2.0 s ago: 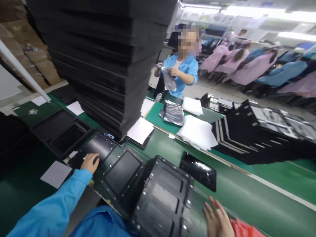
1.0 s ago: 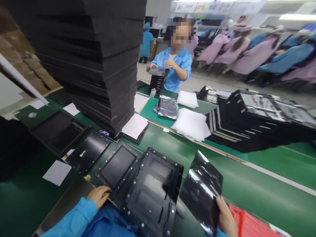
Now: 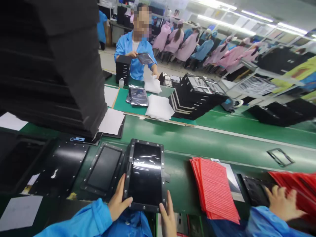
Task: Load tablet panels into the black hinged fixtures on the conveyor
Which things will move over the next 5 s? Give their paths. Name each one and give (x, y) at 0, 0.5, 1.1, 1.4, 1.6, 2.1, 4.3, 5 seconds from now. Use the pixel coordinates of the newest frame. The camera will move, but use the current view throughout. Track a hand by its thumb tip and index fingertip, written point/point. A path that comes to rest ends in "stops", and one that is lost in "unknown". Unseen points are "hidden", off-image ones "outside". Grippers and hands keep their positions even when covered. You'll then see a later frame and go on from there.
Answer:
glossy black tablet panel: (147, 174) (140, 175) (143, 174) (147, 172) (150, 173) (150, 172) hidden hidden
black hinged fixture with white mark: (60, 169) (60, 169) (60, 169) (60, 169) (60, 169) (60, 169) (84, 181) (151, 182)
left hand: (129, 199)/(123, 175) (135, 141)/(132, 137) (142, 211)/(146, 199) (143, 207)/(145, 203) (144, 211)/(143, 203) (101, 171)/(97, 162) (74, 166)/(79, 172) (142, 167)/(131, 154)
right hand: (161, 202)/(165, 190) (160, 148)/(157, 143) (159, 148)/(157, 143) (153, 150)/(145, 148) (150, 153)/(144, 147) (161, 196)/(162, 189) (117, 203)/(121, 182) (174, 179)/(175, 167)

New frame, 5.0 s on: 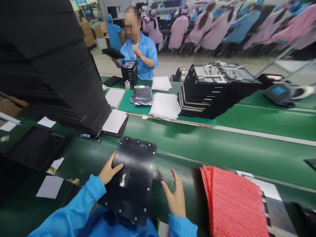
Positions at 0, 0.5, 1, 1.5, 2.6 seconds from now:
black hinged fixture with white mark: (130, 179) (130, 180) (130, 179) (132, 179) (128, 169)
flat gray pry tool: (161, 178) (161, 183) (165, 177) (162, 180) (154, 183)
left hand: (122, 163)/(119, 150) (123, 163)/(118, 151) (122, 163)/(117, 151) (123, 163)/(117, 151) (148, 199)/(139, 167)
right hand: (160, 181)/(167, 170) (160, 186)/(162, 178) (165, 175)/(165, 171) (170, 188)/(168, 183) (164, 189)/(156, 180)

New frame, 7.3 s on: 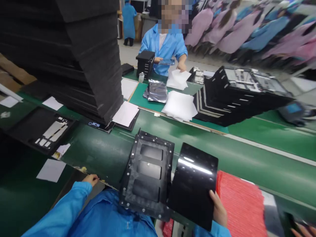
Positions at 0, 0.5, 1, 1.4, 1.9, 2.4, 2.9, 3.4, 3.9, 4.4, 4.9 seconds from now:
glossy black tablet panel: (194, 185) (151, 173) (149, 173) (147, 175) (147, 175) (150, 172) (150, 176) (144, 166) (157, 174) hidden hidden
black hinged fixture with white mark: (148, 174) (148, 174) (148, 172) (146, 176) (147, 178) (150, 176) (148, 175) (140, 168) (133, 171) (153, 181) (154, 176)
left hand: (99, 179)/(99, 181) (91, 182)/(97, 178) (123, 201)/(127, 171) (124, 190)/(122, 171) (142, 137)/(141, 130) (145, 198)/(149, 184) (140, 219)/(145, 208) (123, 169)/(129, 160) (125, 199)/(130, 171) (137, 218)/(140, 194) (124, 196)/(121, 193)
right hand: (206, 188)/(202, 183) (160, 169)/(163, 165) (161, 199)/(167, 189) (159, 207)/(164, 190) (169, 147)/(168, 141) (169, 148)/(168, 142) (154, 152)/(146, 148) (137, 174)/(134, 165) (139, 186)/(136, 170) (177, 183)/(168, 174) (173, 145)/(170, 141)

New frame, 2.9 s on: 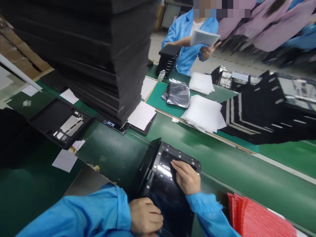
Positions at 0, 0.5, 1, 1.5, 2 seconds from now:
glossy black tablet panel: (170, 194) (167, 184) (185, 201) hidden hidden
black hinged fixture with white mark: (168, 192) (161, 184) (156, 190) (177, 204) (174, 194)
left hand: outside/(162, 227) (138, 179)/(145, 169) (147, 222)/(152, 188) outside/(161, 216) (140, 210)/(137, 205)
right hand: (175, 167)/(167, 161) (159, 193)/(155, 181) (165, 213)/(157, 187) (207, 214)/(192, 197) (201, 165)/(194, 156)

